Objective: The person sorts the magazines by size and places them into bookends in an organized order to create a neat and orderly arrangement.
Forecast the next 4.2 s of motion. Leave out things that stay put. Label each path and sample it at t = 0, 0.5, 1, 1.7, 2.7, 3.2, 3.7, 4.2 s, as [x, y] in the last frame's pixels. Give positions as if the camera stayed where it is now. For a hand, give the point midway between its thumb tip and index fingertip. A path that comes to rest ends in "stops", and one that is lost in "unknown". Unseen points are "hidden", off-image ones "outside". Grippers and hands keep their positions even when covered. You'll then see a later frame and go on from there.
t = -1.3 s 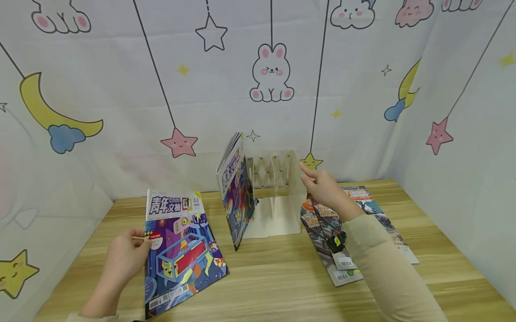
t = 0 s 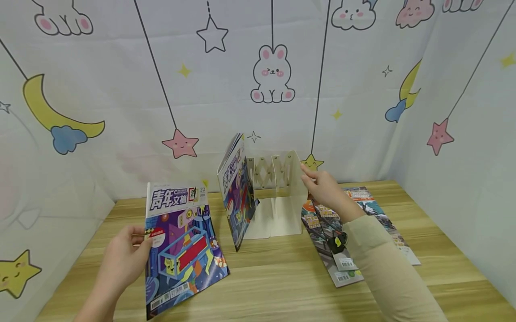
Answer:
purple illustrated magazine: [183, 243] [184, 242] [184, 240] [182, 235] [181, 230] [178, 228] [172, 227] [169, 227]
left hand: [149, 233] [148, 233] [149, 232] [146, 230] [143, 232] [139, 233] [128, 236] [125, 238]

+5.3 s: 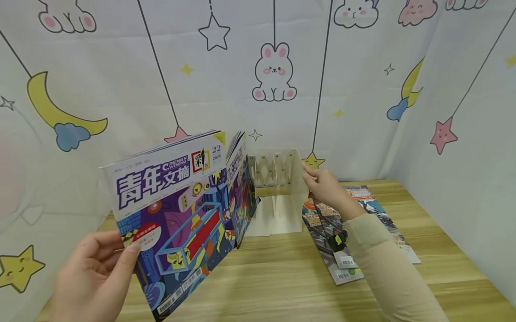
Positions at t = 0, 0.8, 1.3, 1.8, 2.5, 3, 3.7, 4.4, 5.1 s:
purple illustrated magazine: [180, 224] [183, 223] [193, 216] [202, 210] [209, 208] [213, 208] [217, 208] [221, 206] [224, 204]
left hand: [135, 233] [133, 237] [152, 232] [167, 228] [177, 224] [182, 224] [187, 223] [194, 222] [201, 217]
right hand: [296, 168] [283, 166] stops

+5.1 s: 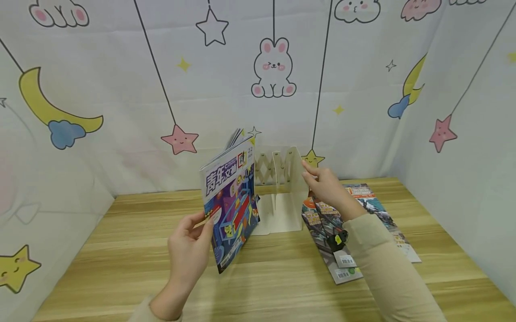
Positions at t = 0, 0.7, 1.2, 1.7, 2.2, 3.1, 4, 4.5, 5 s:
purple illustrated magazine: [232, 204] [235, 201] [237, 200] [236, 199] [239, 198] [239, 199] [239, 193] stops
left hand: [208, 216] [211, 211] [214, 210] [218, 209] [221, 212] [220, 216] [220, 212] [221, 205] [221, 205]

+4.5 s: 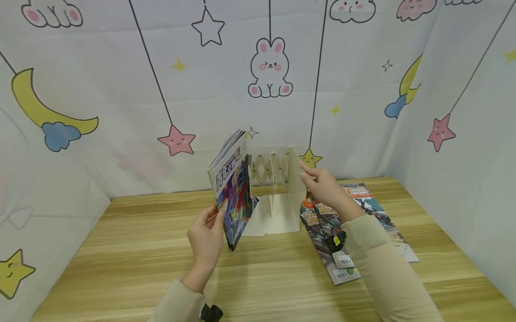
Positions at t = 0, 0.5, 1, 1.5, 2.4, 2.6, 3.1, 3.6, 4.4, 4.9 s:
left hand: [217, 206] [218, 205] [219, 204] [221, 204] [217, 198] [211, 193] [213, 184] [220, 182] stops
right hand: [294, 166] [294, 167] [295, 167] [295, 167] [297, 171] [299, 173] [301, 174] [307, 178] [317, 210] [319, 229]

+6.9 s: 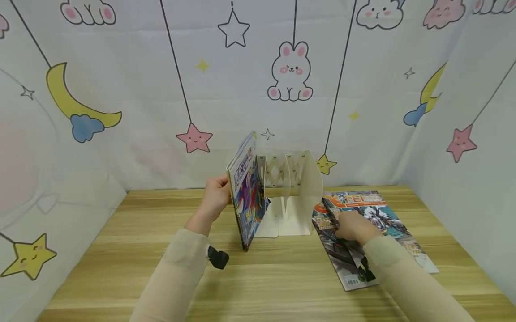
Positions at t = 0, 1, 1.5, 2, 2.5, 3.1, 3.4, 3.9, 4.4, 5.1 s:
robot magazine with magenta back cover: [373, 228] [361, 227] [357, 225] [356, 224] stops
right hand: [334, 232] [342, 227] [349, 227] [350, 224] stops

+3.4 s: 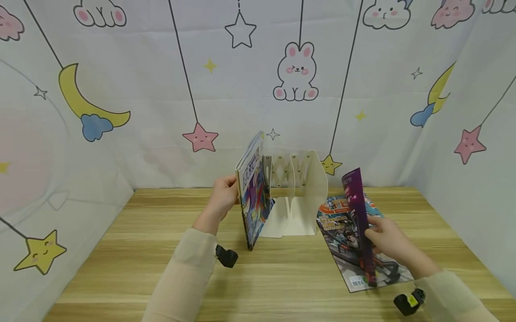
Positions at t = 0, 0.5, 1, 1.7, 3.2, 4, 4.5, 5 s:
right hand: [358, 223] [360, 221] [359, 222] [357, 221] [358, 223] [359, 224] [360, 227] [365, 232]

